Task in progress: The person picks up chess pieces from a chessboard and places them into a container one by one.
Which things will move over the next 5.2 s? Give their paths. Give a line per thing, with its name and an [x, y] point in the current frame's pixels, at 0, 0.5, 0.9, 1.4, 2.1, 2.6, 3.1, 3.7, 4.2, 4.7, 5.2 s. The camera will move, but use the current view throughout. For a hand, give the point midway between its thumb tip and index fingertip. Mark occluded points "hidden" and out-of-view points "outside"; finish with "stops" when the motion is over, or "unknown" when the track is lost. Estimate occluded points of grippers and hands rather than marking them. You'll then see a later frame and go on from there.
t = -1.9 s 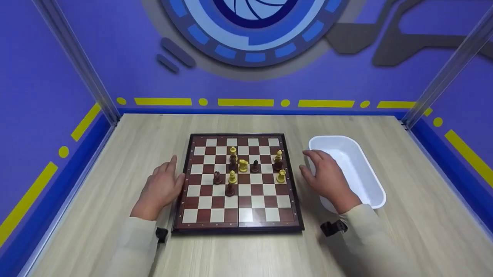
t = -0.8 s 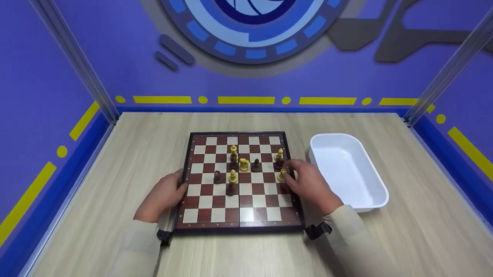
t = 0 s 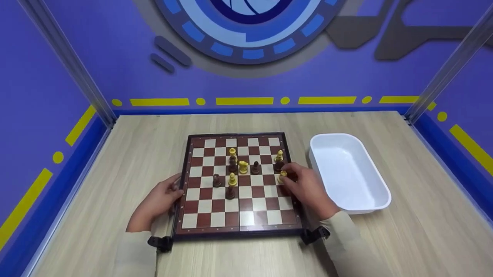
yellow chess rook: [282, 178] [282, 178] [282, 178] [282, 179] [285, 174] [303, 164] [323, 160] [330, 163] [329, 177] [336, 175] [344, 174]
right hand: [284, 176] [284, 175] [285, 176] [284, 177] [288, 171] [307, 162] [326, 157] [333, 160] [333, 163] [332, 162] [326, 160]

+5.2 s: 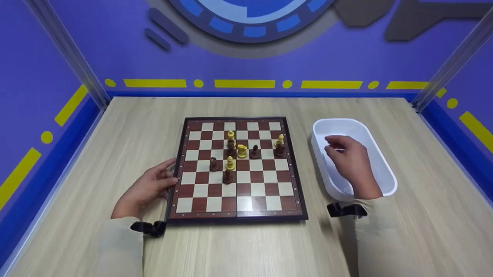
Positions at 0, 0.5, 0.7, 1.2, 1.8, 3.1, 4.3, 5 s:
dark brown chess piece: [279, 150] [279, 150] [279, 150] [279, 150] [278, 151] [279, 150] [295, 142] [313, 137]
right hand: [329, 145] [317, 140] [310, 138] [293, 145] [282, 148] [285, 144] [302, 139] [320, 134]

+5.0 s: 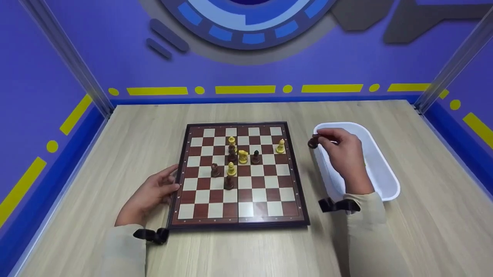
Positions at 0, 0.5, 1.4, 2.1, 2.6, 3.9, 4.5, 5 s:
dark brown chess piece: [313, 142] [325, 140] [329, 148] [328, 159] hidden [347, 160] stops
right hand: [320, 138] [331, 137] [333, 144] [332, 147] [329, 146] [299, 142] [288, 144] [283, 144]

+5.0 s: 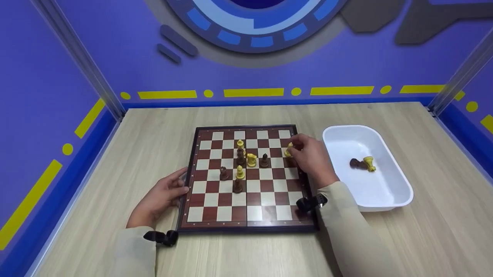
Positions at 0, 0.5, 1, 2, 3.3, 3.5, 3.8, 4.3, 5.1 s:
tall yellow chess piece: [289, 150] [289, 150] [290, 149] [296, 153] [318, 151] [321, 150] [327, 148] [339, 147] [341, 150]
right hand: [292, 147] [292, 147] [294, 143] [298, 151] [322, 147] [325, 147] [331, 146] [342, 144] [344, 147]

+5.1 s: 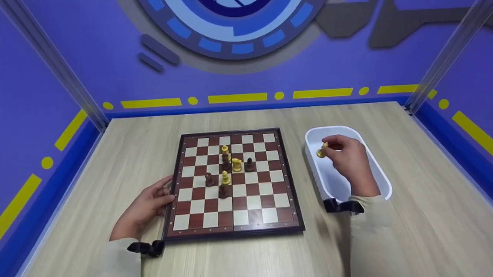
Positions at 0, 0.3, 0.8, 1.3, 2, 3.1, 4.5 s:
tall yellow chess piece: [322, 151] [321, 152] hidden hidden [361, 178] stops
right hand: [326, 148] [325, 150] [324, 151] [321, 150] [307, 149] [283, 153] [264, 155]

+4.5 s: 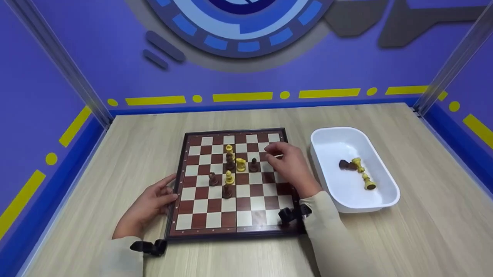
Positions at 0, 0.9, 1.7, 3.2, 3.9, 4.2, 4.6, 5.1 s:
dark brown chess pawn: [253, 165] [253, 165] [253, 165] [260, 160] [269, 156] [275, 153] [283, 151] [293, 147]
right hand: [269, 156] [256, 161] [257, 163] [264, 155] [272, 152] [279, 149] [288, 145] [298, 142]

